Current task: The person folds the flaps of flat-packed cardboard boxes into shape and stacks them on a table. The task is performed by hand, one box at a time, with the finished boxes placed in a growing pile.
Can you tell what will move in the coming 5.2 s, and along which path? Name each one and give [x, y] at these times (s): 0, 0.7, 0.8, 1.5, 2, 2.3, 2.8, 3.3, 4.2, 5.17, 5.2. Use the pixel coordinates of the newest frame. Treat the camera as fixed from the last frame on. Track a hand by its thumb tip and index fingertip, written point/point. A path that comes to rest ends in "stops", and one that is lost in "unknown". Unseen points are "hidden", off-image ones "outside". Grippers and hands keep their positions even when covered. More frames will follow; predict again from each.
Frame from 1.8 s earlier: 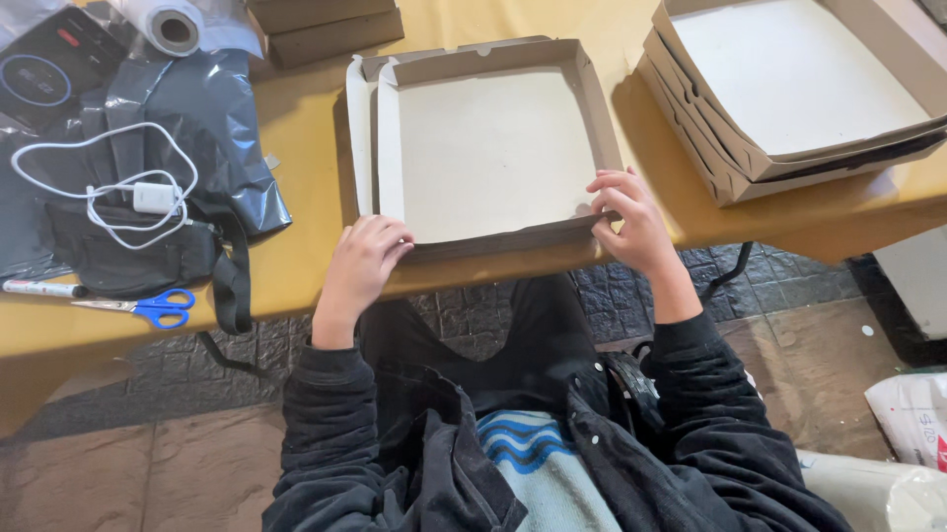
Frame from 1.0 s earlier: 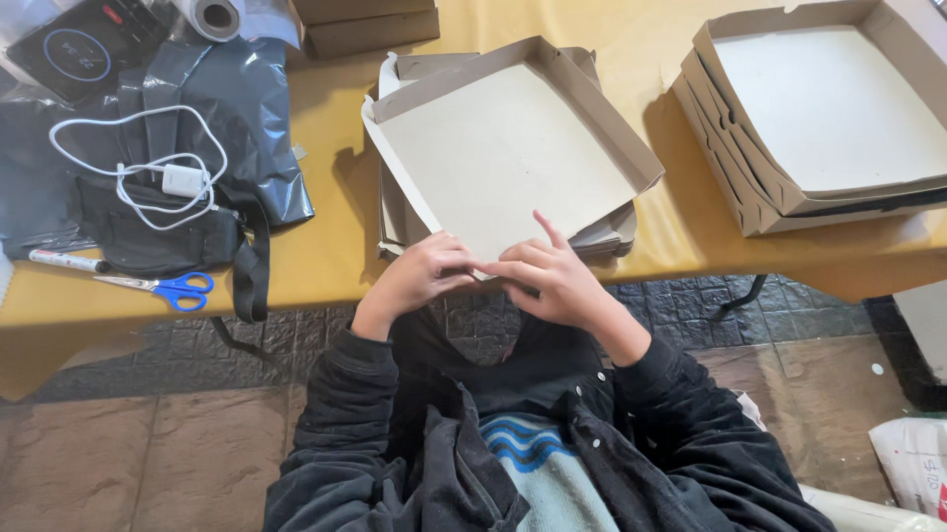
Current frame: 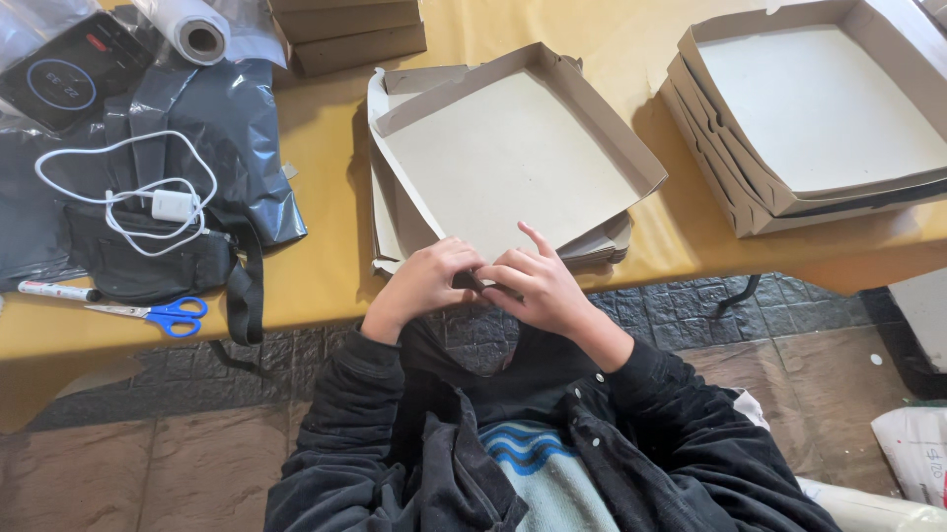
brown cardboard box tray with white inside: [515, 160] [492, 176] [496, 176] [513, 182] [515, 179] [518, 172] [518, 167] [502, 171] [758, 125] [837, 92] [838, 91]
left hand: [488, 302]/[481, 275] [412, 260]/[412, 254] [404, 261]/[406, 258] [491, 324]/[482, 303] [489, 330]/[482, 277] [494, 332]/[487, 279] [488, 305]/[476, 286] [457, 293]/[448, 286] [656, 227]/[648, 228] [818, 170]/[801, 163] [823, 168]/[803, 161]
right hand: [485, 289]/[478, 274] [566, 288]/[558, 283] [584, 278]/[578, 272] [496, 299]/[492, 291] [482, 314]/[471, 305] [482, 312]/[477, 302] [488, 289]/[486, 276] [600, 223]/[613, 208] [822, 202]/[906, 179] [781, 236]/[797, 218] [781, 236]/[797, 218]

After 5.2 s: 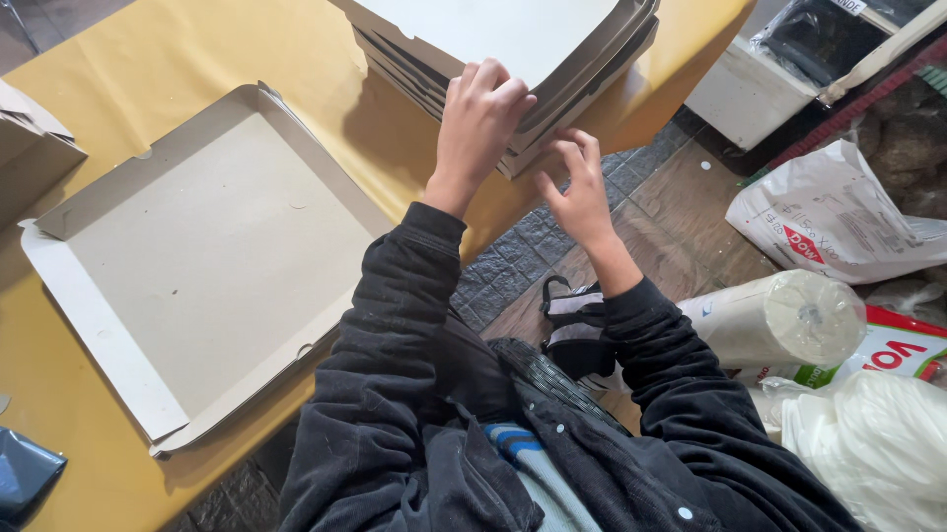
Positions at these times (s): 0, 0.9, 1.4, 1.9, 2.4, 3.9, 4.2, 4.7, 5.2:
brown cardboard box tray with white inside: [496, 22] [506, 44] [476, 60] [454, 76] stops
left hand: [533, 97]/[515, 98] [535, 153]/[508, 147] [506, 167]/[481, 167] [445, 214]/[436, 180] [338, 334]/[329, 312] [331, 320]/[331, 316] [332, 321]/[332, 315] [337, 316]/[342, 311] [369, 288]/[366, 284]
right hand: [540, 174]/[543, 151] [540, 157]/[573, 114] [526, 161]/[564, 113] [506, 187]/[523, 164] [413, 238]/[409, 222] [413, 243]/[393, 234] [411, 243]/[391, 233] [394, 259]/[390, 251] [382, 242]/[393, 235]

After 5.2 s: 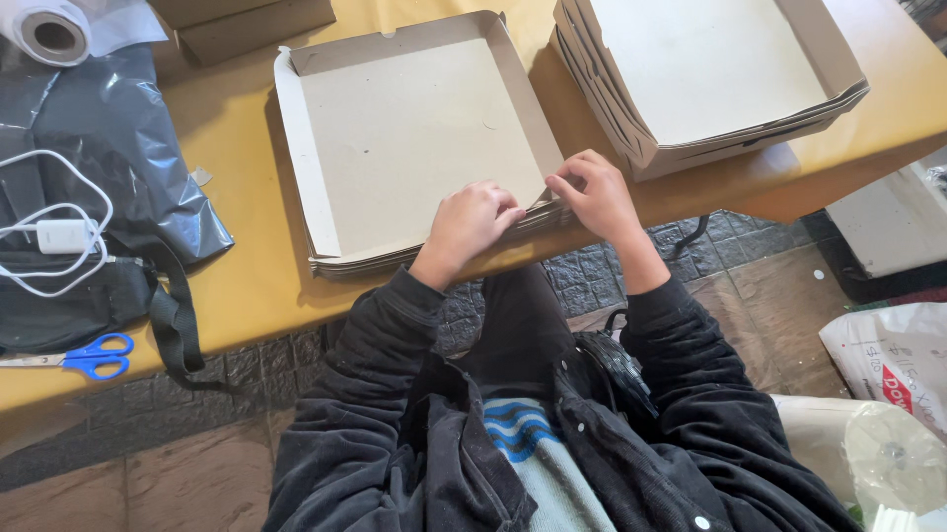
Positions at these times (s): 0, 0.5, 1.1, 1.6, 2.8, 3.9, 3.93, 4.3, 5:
brown cardboard box tray with small dark speck inside: [420, 139] [418, 140] [419, 141] [417, 138] [416, 133] [403, 148] [402, 149] [399, 148] [403, 137]
left hand: [520, 215]/[514, 213] [521, 207]/[517, 207] [516, 211]/[515, 207] [505, 205]/[510, 201] [510, 199]/[510, 200] [386, 284]/[381, 279] [389, 287]/[384, 281] [431, 295]/[429, 289] [455, 284]/[457, 249]
right hand: [547, 182]/[555, 181] [552, 181]/[558, 176] [557, 194]/[556, 184] [551, 184]/[554, 171] [544, 183]/[553, 162] [557, 162]/[560, 155] [557, 161]/[560, 153] [539, 174]/[541, 146] [456, 272]/[448, 265]

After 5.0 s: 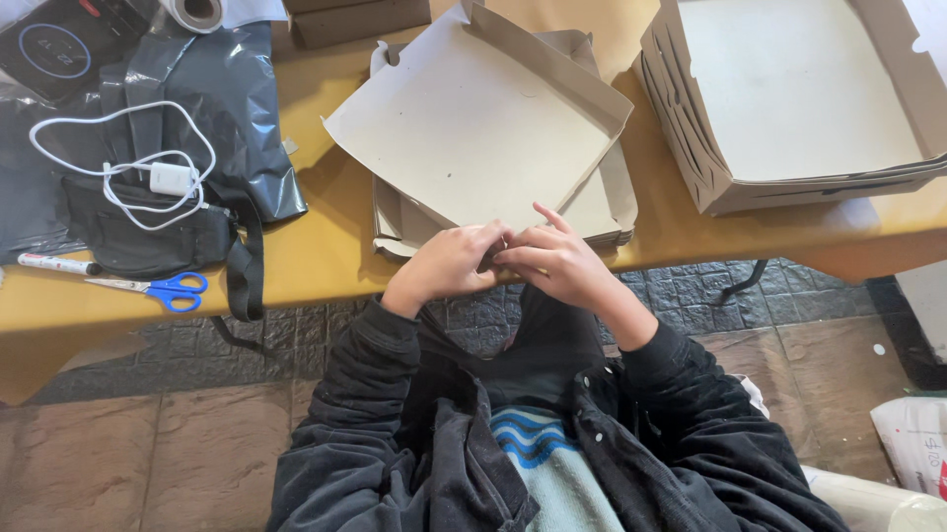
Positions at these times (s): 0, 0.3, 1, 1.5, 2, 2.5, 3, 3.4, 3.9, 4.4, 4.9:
brown cardboard box tray with small dark speck inside: [479, 130] [479, 128] [477, 128] [477, 126] [478, 125] [478, 121] [489, 145] [492, 150] [500, 157] [497, 153] [500, 147]
left hand: [502, 278]/[510, 244] [497, 277]/[506, 243] [491, 269]/[511, 238] [488, 261]/[501, 233] [492, 266]/[498, 240] [482, 255]/[487, 233] [421, 234]/[423, 228] [422, 254]/[426, 253] [482, 300]/[484, 279] [481, 295]/[473, 262] [486, 304]/[476, 261]
right hand: [506, 266]/[499, 258] [496, 268]/[491, 258] [499, 265]/[495, 255] [505, 266]/[500, 258] [511, 267]/[501, 257] [505, 258]/[498, 240] [560, 260]/[554, 252] [598, 229]/[587, 224] [531, 256]/[509, 246] [474, 290]/[460, 283] [472, 284]/[466, 277]

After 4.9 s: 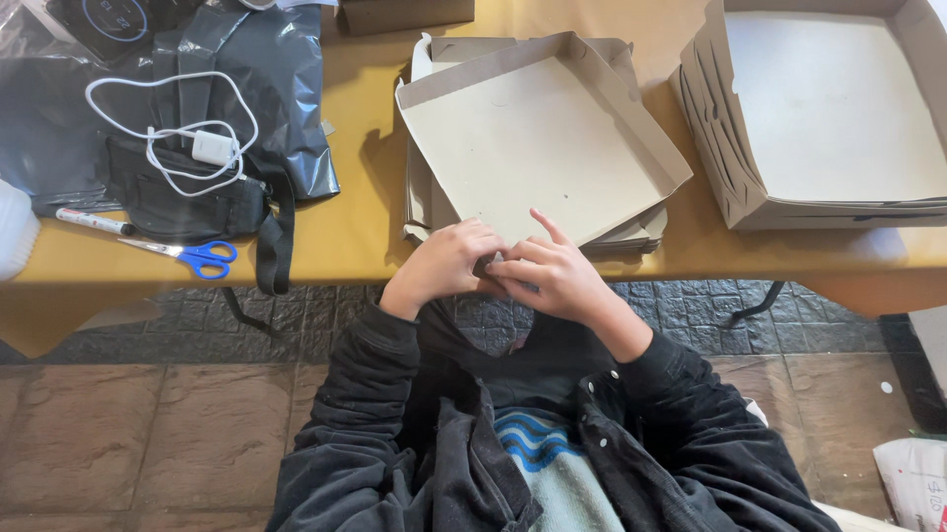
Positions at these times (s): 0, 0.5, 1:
brown cardboard box tray with small dark speck inside: [540, 148] [540, 147] [523, 160]
left hand: [511, 302]/[504, 258] [500, 283]/[493, 257] [455, 243]/[450, 235]
right hand: [500, 281]/[496, 273] [500, 282]/[499, 266] [557, 286]/[553, 277]

